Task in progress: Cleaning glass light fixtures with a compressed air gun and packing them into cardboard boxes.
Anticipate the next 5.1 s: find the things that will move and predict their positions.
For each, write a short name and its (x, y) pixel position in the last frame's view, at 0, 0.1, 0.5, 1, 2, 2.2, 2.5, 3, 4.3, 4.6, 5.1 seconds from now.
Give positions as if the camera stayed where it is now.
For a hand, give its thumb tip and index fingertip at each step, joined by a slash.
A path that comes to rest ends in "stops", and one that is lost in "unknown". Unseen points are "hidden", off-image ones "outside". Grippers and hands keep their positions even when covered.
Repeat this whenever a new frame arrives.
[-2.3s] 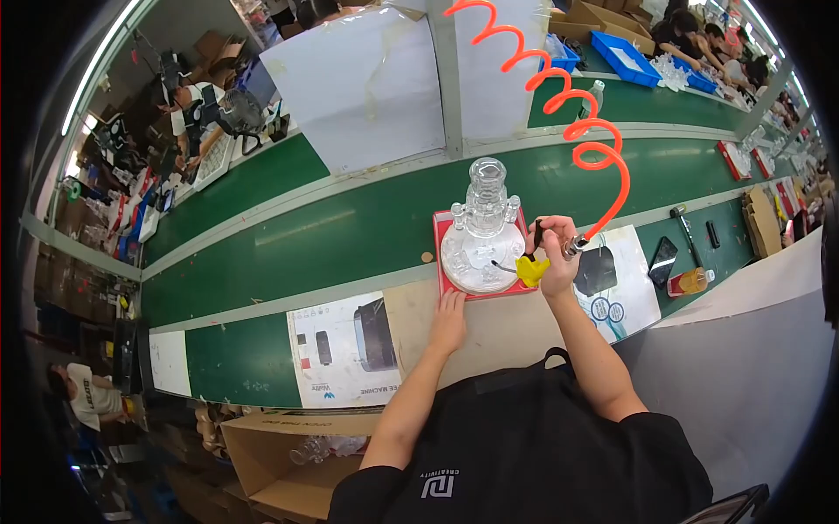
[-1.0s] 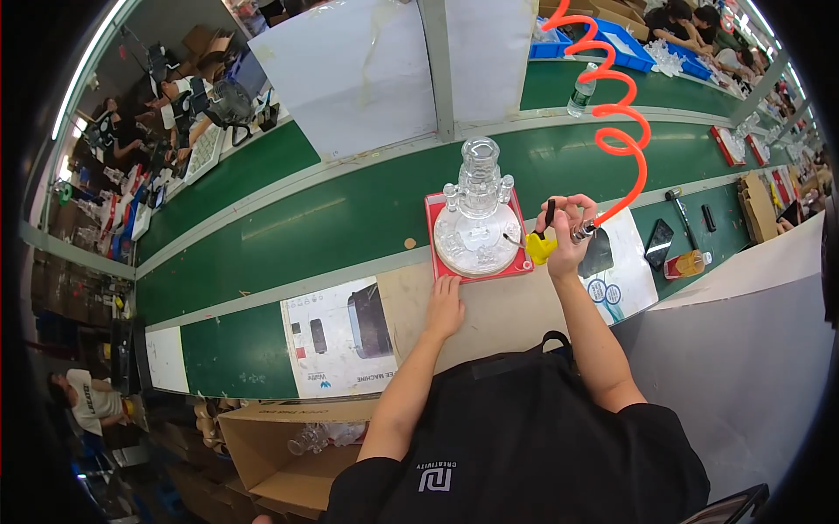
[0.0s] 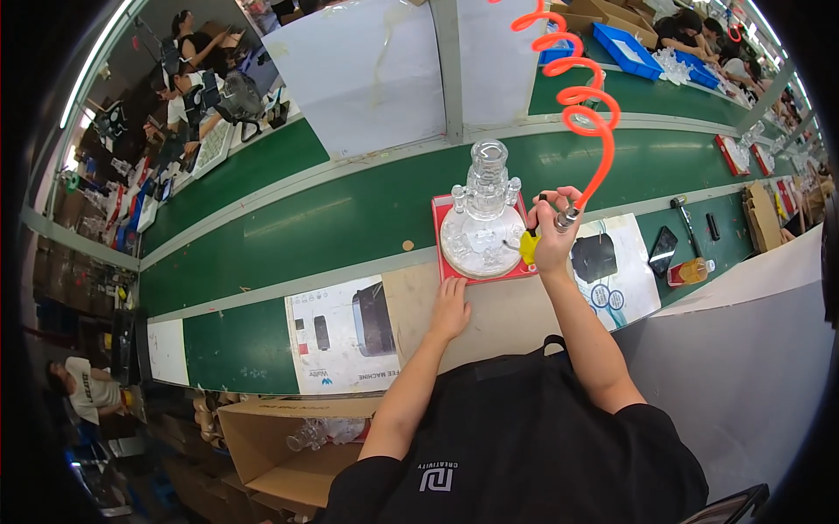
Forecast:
yellow air gun with orange coiled hose: (531, 245) (525, 246) (501, 267) (549, 271) (539, 197) (579, 217) (634, 328) (616, 337) hidden hidden hidden
glass light fixture on red base: (484, 220) (484, 220) (484, 220) (484, 220) (484, 220) (484, 220) (484, 220) (484, 220) (341, 416) (320, 511) (320, 442)
right hand: (541, 204)/(558, 192) (542, 204)/(556, 191) (504, 229)/(516, 212) (561, 237)/(572, 226) (570, 152)/(571, 156) (606, 174)/(605, 173) (629, 292)/(627, 288) (607, 336)/(612, 335) (453, 483)/(334, 460) outside/(156, 466) (240, 352)/(240, 333)

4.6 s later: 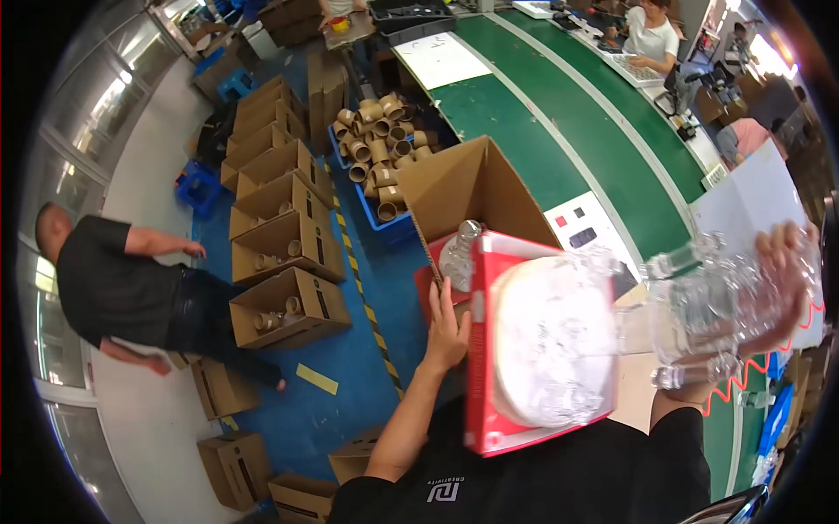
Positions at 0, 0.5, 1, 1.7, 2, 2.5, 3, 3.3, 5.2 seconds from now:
glass light fixture on red base: (603, 327) (537, 271) (527, 259) (513, 289) (501, 300) (501, 302) (502, 306) (503, 311) (487, 306)
glass light fixture on red base: (460, 255) (460, 255) (460, 255) (460, 255) (460, 255) (460, 255) (460, 255) (460, 255) (426, 249)
open cardboard box: (475, 216) (475, 216) (475, 216) (475, 216) (475, 216) (475, 216) (475, 216) (475, 216) (431, 293)
left hand: (467, 313)/(447, 279) (460, 313)/(420, 292) (456, 316)/(418, 293) (460, 310)/(439, 286) (460, 311)/(443, 286) (463, 312)/(444, 287) (462, 317)/(445, 292) (469, 318)/(450, 294) (416, 450)/(417, 447)
right hand: (783, 267)/(771, 195) (665, 198)/(668, 192) (611, 195)/(634, 187) (519, 221)/(540, 195) (474, 254)/(480, 234) (471, 260)/(481, 244) (468, 264)/(486, 270) (487, 288)/(499, 289) (435, 309)/(456, 314)

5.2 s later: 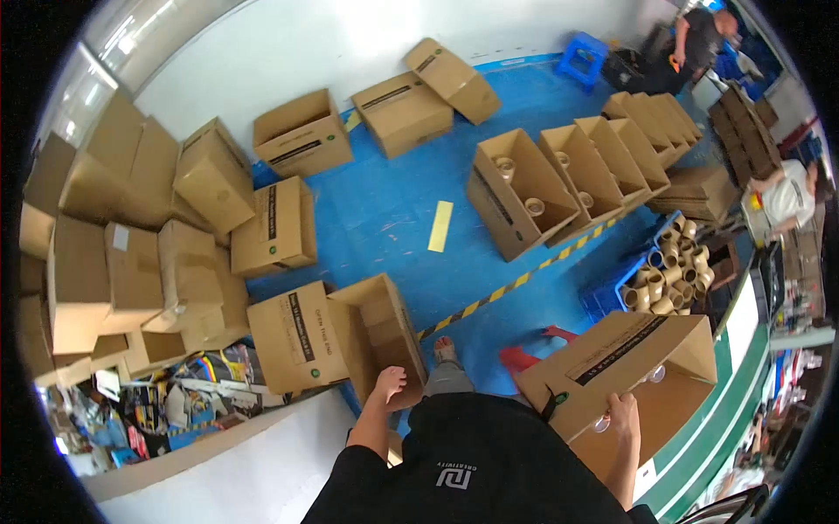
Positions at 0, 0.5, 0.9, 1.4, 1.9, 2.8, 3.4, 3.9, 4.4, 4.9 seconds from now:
glass light fixture on red base: (600, 423) hidden hidden hidden (500, 195) hidden hidden hidden hidden hidden
glass light fixture on red base: (654, 375) (569, 282) (503, 221) (449, 178) (431, 205) hidden hidden hidden hidden hidden
open cardboard box: (623, 386) (540, 248) (441, 191) (462, 199) (517, 252) stops
open cardboard box: (296, 338) (296, 338) (296, 338) (296, 338) (296, 338) (296, 338) (294, 344) (274, 347) (265, 306) (261, 278)
left hand: (402, 369)/(405, 369) (389, 386)/(393, 387) (405, 405)/(412, 401) (474, 425)/(476, 422) (395, 398)/(398, 396) (503, 368)/(512, 373) (527, 304)/(538, 303) (517, 267)/(525, 263) (495, 211)/(496, 206) (423, 312)/(424, 320)
right hand: (613, 395)/(607, 410) (562, 300)/(582, 314) (477, 190)/(489, 195) (475, 214)/(480, 217) (404, 255)/(402, 254) (336, 287)/(342, 284) (322, 292)/(325, 292) (268, 304)/(270, 309) (226, 272)/(228, 276) (188, 228)/(191, 238)

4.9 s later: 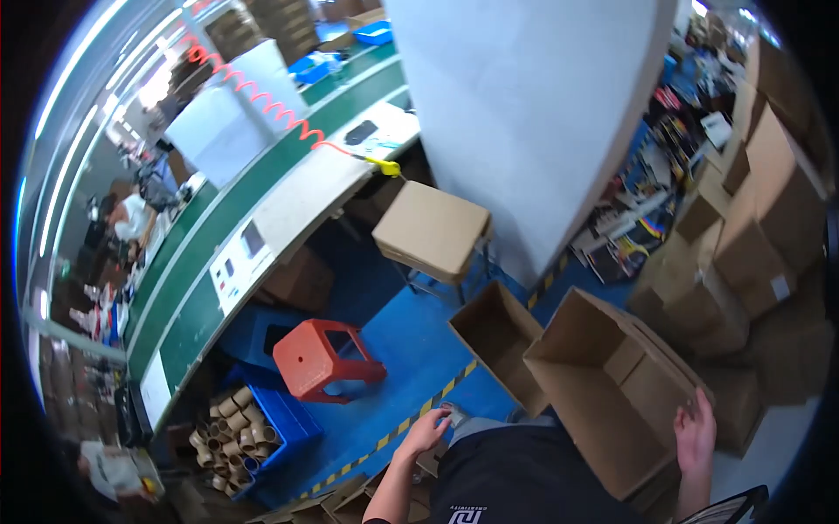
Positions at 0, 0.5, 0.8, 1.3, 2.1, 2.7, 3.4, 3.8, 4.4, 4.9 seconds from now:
yellow air gun with orange coiled hose: (387, 166) (387, 166) (387, 166) (387, 166) (387, 166) (387, 166) (367, 186) (329, 206) (389, 183) (413, 175)
open cardboard box: (616, 390) (553, 386) (517, 395) (364, 380) (268, 361) (244, 315) (219, 296) (235, 308) (246, 326) (250, 329)
left hand: (451, 420)/(449, 412) (443, 363)/(421, 341) (423, 367)/(420, 352) (282, 416)/(281, 409) (180, 387)/(174, 382) (264, 350)/(253, 343) (256, 311)/(248, 309) stops
right hand: (701, 398)/(698, 386) (696, 410)/(686, 387) (657, 400)/(649, 370) (471, 373)/(482, 334) (380, 328)/(385, 317) (369, 295)/(375, 294) (372, 193)/(373, 184) (326, 215)/(328, 211) (380, 179)/(384, 165) (406, 164)/(407, 153)

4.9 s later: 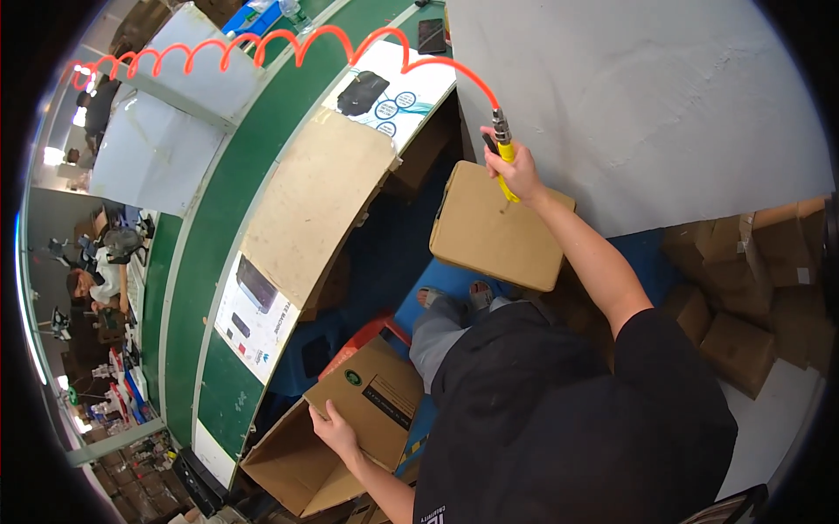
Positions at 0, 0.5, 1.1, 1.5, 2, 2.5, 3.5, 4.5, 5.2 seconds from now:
yellow air gun with orange coiled hose: (507, 176) (557, 209) (481, 239) (424, 198) (344, 222) (279, 256) (248, 244) (247, 237) (262, 266)
open cardboard box: (336, 427) (335, 425) (323, 410) (308, 417) stops
left hand: (328, 400)/(321, 394) (319, 396)/(315, 389) (326, 372)/(322, 364) (330, 370)/(323, 364) (336, 365)/(328, 360) (338, 364)/(328, 361) (345, 326)/(338, 318) (340, 333)/(340, 333) (326, 321)/(327, 316)
right hand: (489, 154)/(484, 133) (538, 191)/(532, 170) (450, 224)/(438, 215) (383, 187)/(378, 191) (309, 211)/(308, 217) (255, 263)/(258, 272) (227, 262)/(235, 276) (225, 254)/(233, 270) (233, 274)/(240, 291)

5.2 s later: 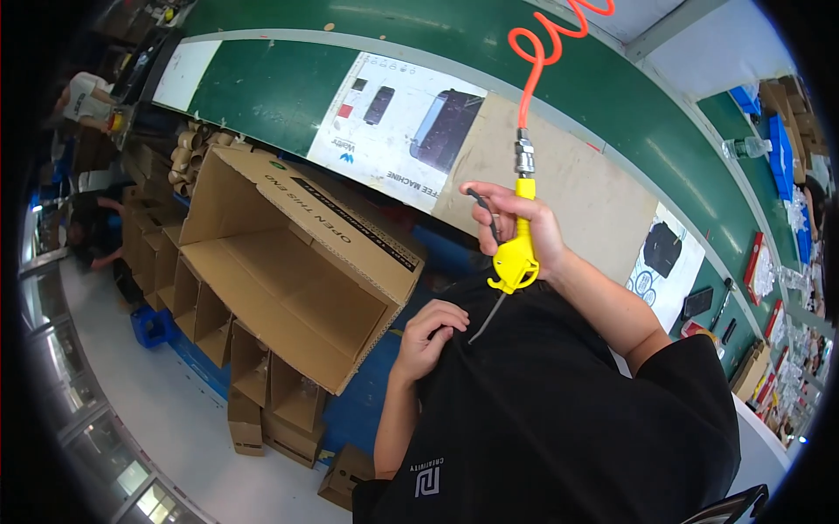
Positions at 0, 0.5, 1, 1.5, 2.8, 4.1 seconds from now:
yellow air gun with orange coiled hose: (516, 254) (532, 240) (522, 251) (528, 259) (519, 227) (519, 235)
left hand: (455, 328)/(461, 329) (468, 314)/(474, 322) (465, 307)/(471, 312) (459, 303)/(465, 310) (460, 294)/(465, 300) (467, 292)/(472, 300)
right hand: (498, 197)/(465, 189) (506, 185)/(475, 184) (489, 195)/(451, 197) (504, 191)/(459, 190) (493, 167)/(459, 166) (490, 182)/(458, 187)

